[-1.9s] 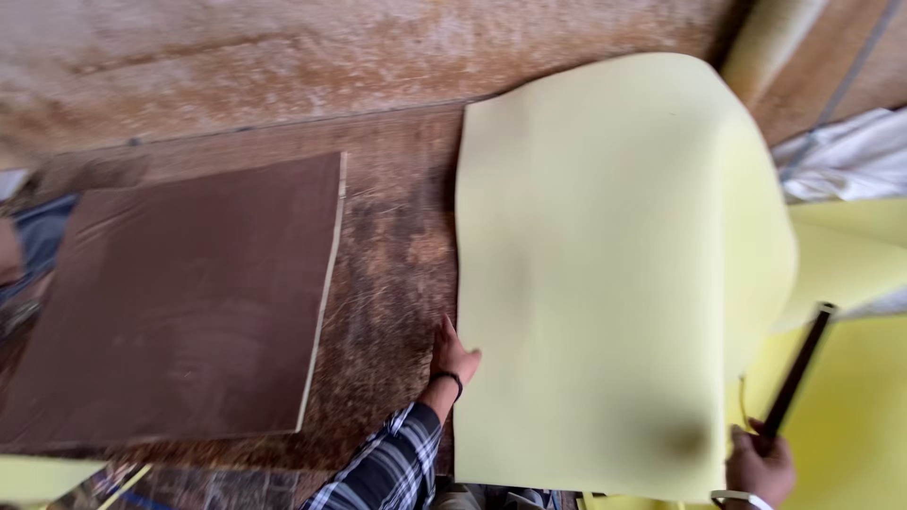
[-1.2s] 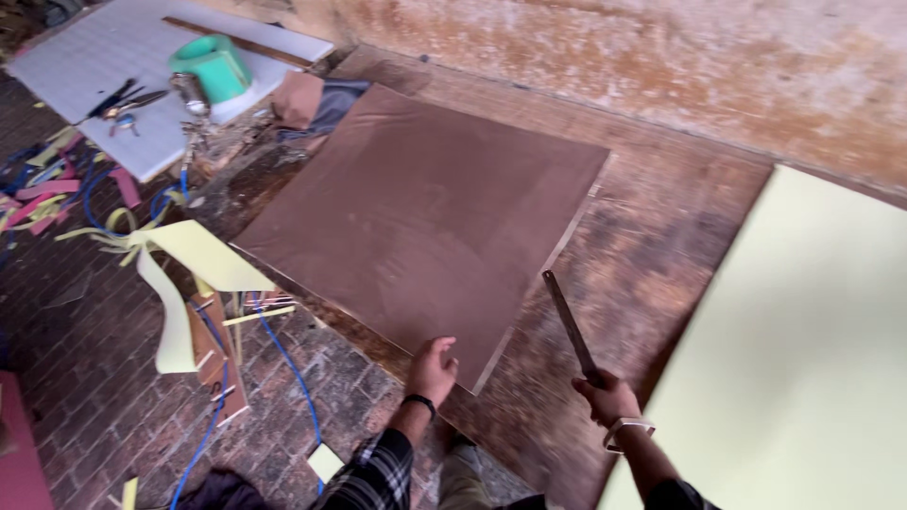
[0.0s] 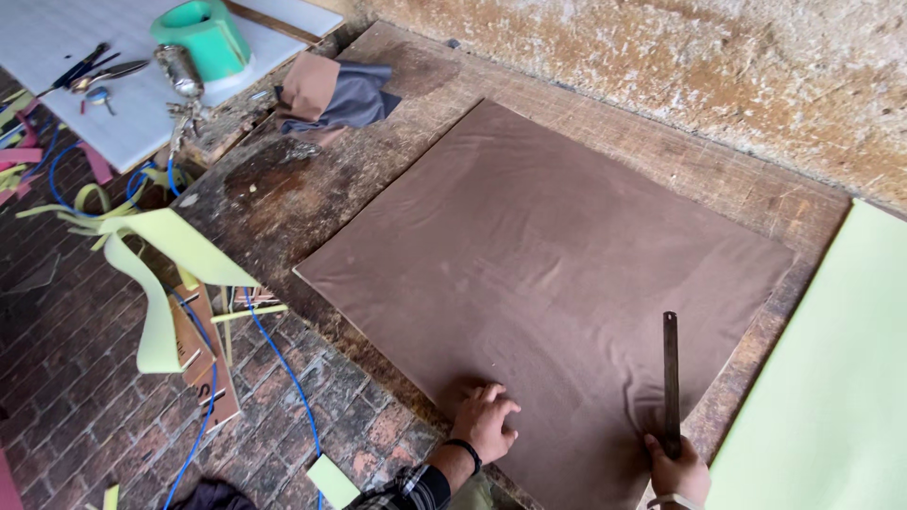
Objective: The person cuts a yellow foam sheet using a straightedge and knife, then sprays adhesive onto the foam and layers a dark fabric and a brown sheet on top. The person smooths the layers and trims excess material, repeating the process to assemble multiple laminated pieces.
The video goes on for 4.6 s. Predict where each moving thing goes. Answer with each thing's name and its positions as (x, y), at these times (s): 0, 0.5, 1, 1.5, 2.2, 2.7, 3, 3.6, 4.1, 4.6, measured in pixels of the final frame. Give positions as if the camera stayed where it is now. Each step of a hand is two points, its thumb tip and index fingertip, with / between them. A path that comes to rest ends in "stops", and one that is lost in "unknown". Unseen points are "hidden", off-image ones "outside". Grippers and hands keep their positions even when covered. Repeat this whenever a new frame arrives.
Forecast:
long steel blade: (672, 385) (664, 367) (587, 320) (563, 318) (572, 342) hidden hidden hidden hidden hidden
brown fabric sheet with dark backing: (546, 297) (537, 276) (538, 265) (514, 273) (550, 300) (576, 322) (568, 301) (614, 337) (620, 346) (644, 310)
left hand: (513, 436)/(514, 410) (407, 277)/(398, 256) (376, 216)/(365, 208) (328, 240)/(316, 232) (510, 364)/(516, 362) (576, 459)/(581, 447) (540, 444)/(517, 446) (604, 500)/(592, 491) (532, 442)/(527, 408) (483, 413)/(485, 397)
right hand: (644, 429)/(669, 431) (649, 427)/(696, 422) (580, 382)/(608, 371) (557, 385)/(581, 371) (601, 408)/(605, 401) (612, 395)/(628, 377) (575, 303)/(583, 288) (713, 296)/(764, 295) (624, 356)/(661, 320) (495, 336)/(490, 328)

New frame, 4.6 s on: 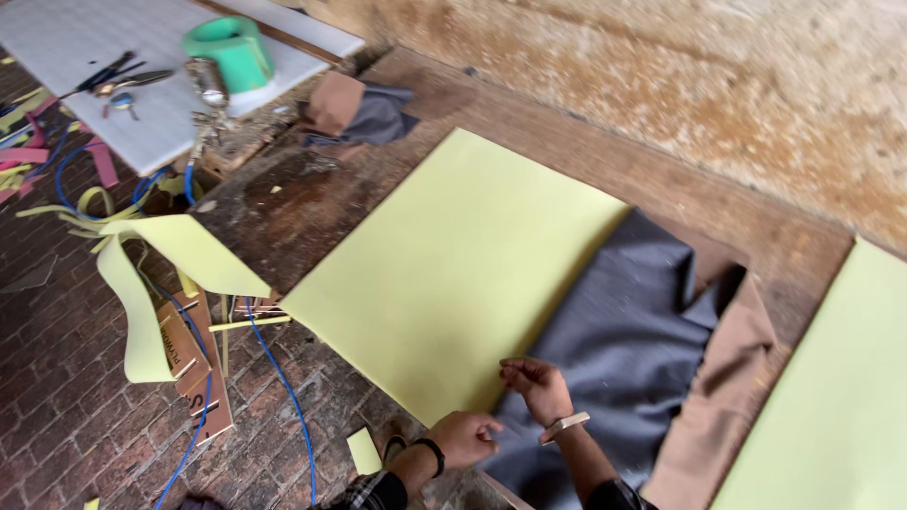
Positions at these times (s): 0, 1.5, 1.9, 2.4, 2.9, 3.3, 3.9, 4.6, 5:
metal spray gun: (210, 106) (210, 106) (212, 108) (227, 124) (332, 151) (418, 180) (592, 251) (652, 197) (548, 136)
blue air hose: (288, 390) (288, 390) (288, 390) (163, 229) (131, 230) (336, 282) (397, 391) (447, 399) (412, 371)
left hand: (495, 449)/(495, 431) (203, 162)/(201, 156) (212, 125)/(201, 124) (220, 147)/(216, 151) (299, 192)/(304, 179) (320, 291)/(340, 280) (361, 384)/(352, 390) (394, 409)/(380, 416) (361, 397)/(354, 401)
right hand: (508, 368)/(503, 360) (295, 210)/(296, 210) (300, 218)/(305, 218) (266, 198)/(275, 200) (305, 191)/(344, 179) (385, 217)/(406, 200) (567, 269)/(574, 272) (620, 217)/(627, 220) (527, 161)/(534, 165)

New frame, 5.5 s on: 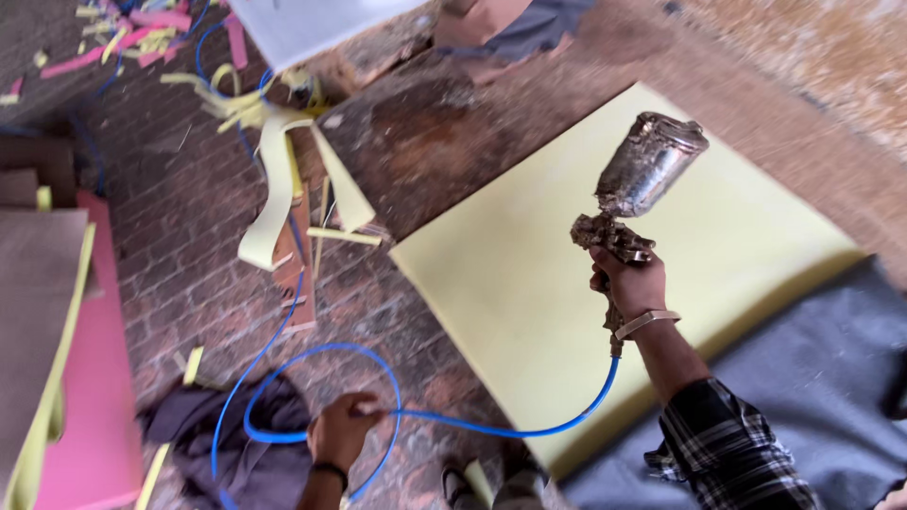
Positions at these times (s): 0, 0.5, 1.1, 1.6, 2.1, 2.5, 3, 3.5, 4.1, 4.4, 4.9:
metal spray gun: (624, 213) (532, 333) (690, 417) (740, 354) (867, 343) (876, 389) outside (790, 267) (487, 164) (415, 79) outside
blue air hose: (411, 414) (412, 442) (479, 455) (484, 429) (506, 420) (523, 445) (514, 408) (481, 361) (376, 296) (326, 225) (279, 122)
left hand: (387, 413)/(372, 400) (383, 452)/(368, 430) (467, 461)/(457, 439) (470, 442)/(458, 425) (493, 429)/(482, 414) (513, 450)/(500, 429) (490, 411)/(478, 397) (447, 339)/(439, 325) (335, 256)/(335, 246) (286, 185)/(284, 178) (264, 118)/(268, 118)
right hand: (597, 250)/(603, 253) (534, 369)/(538, 348) (659, 440)/(662, 425) (691, 375)/(702, 362) (758, 349)/(771, 332) (781, 393)/(791, 399) (865, 345)/(899, 327) (741, 300)/(759, 288) (531, 243)/(538, 253) (467, 167)/(476, 167) (371, 13)/(405, 10)

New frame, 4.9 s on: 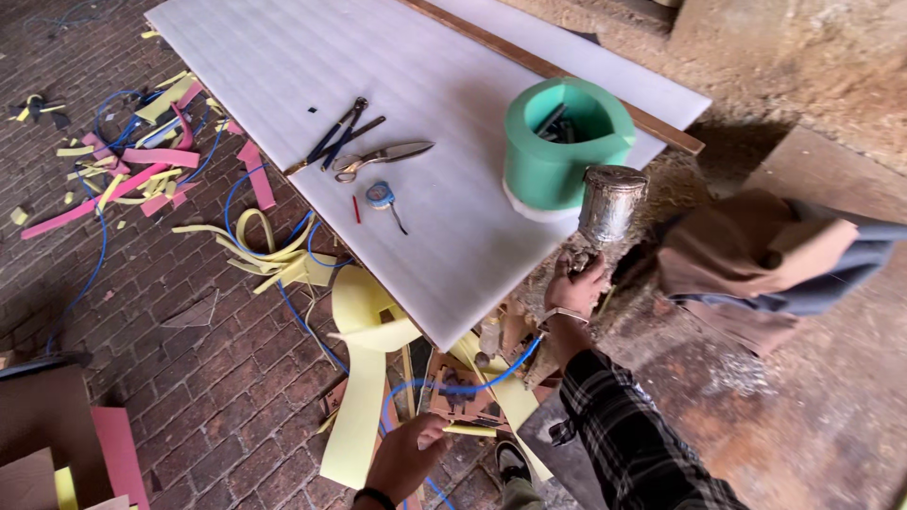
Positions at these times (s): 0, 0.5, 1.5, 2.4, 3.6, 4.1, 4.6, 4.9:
blue air hose: (418, 384) outside stops
left hand: (446, 442)/(441, 426) (460, 444)/(459, 432) outside outside outside outside outside outside
right hand: (560, 251)/(611, 244) (554, 311)/(595, 295) outside outside outside outside outside unknown

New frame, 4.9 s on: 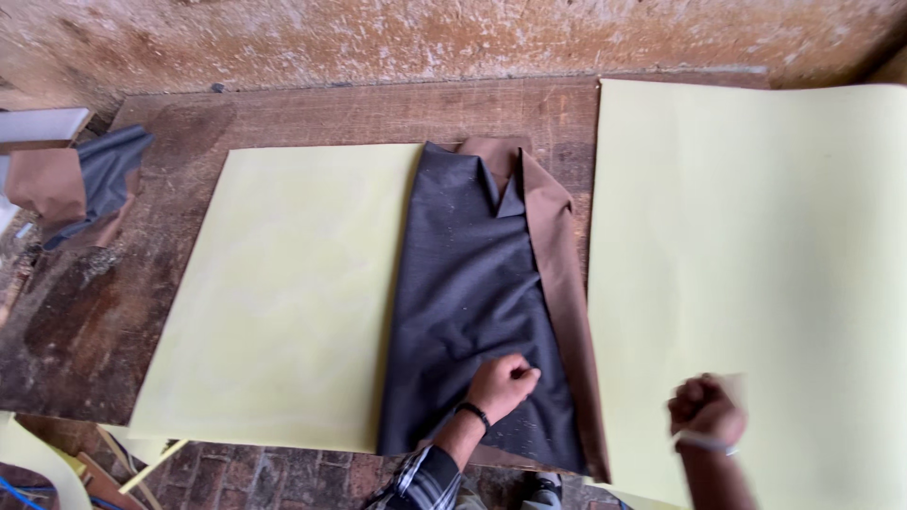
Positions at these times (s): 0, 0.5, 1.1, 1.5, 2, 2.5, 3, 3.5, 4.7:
brown fabric sheet with dark backing: (489, 305) (491, 300) (477, 292) (469, 285) (463, 264) (353, 307) (241, 332) (333, 322) (252, 278)
left hand: (538, 372)/(529, 379) (509, 345)/(495, 363) (555, 407)/(555, 397) (571, 416)/(549, 416) (454, 387)/(447, 381) (135, 404)/(111, 425) (50, 410)/(26, 422) (88, 415)/(77, 408) (132, 401)/(131, 405)
right hand: (725, 372)/(702, 384) (556, 261)/(562, 258) (520, 267)/(520, 242) (516, 208)/(519, 197) (534, 144)/(539, 138) (467, 74)/(458, 77) (384, 47)/(385, 38) (449, 366)/(452, 372) unknown

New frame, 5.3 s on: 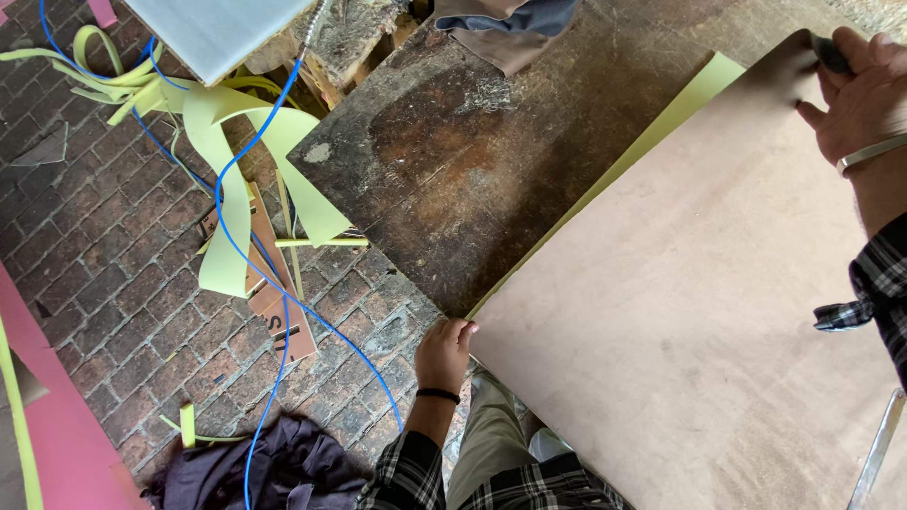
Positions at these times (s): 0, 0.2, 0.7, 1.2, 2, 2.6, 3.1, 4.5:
brown fabric sheet with dark backing: (723, 305) (721, 306) (738, 337) (756, 381) (788, 332) (761, 357) stops
left hand: (474, 324)/(467, 325) (472, 322)/(461, 322) (661, 409)/(668, 360) (665, 363)/(677, 318) (736, 232)/(755, 197) (743, 142)/(753, 96) (734, 142)/(746, 95) (649, 425)/(667, 381)
right hand: (879, 26)/(831, 17) (873, 56)/(841, 31) (897, 191)/(875, 125) (733, 237)/(770, 205) (656, 141)/(716, 124) (761, 203)/(813, 179) (791, 260)/(851, 228) (685, 423)/(716, 390)

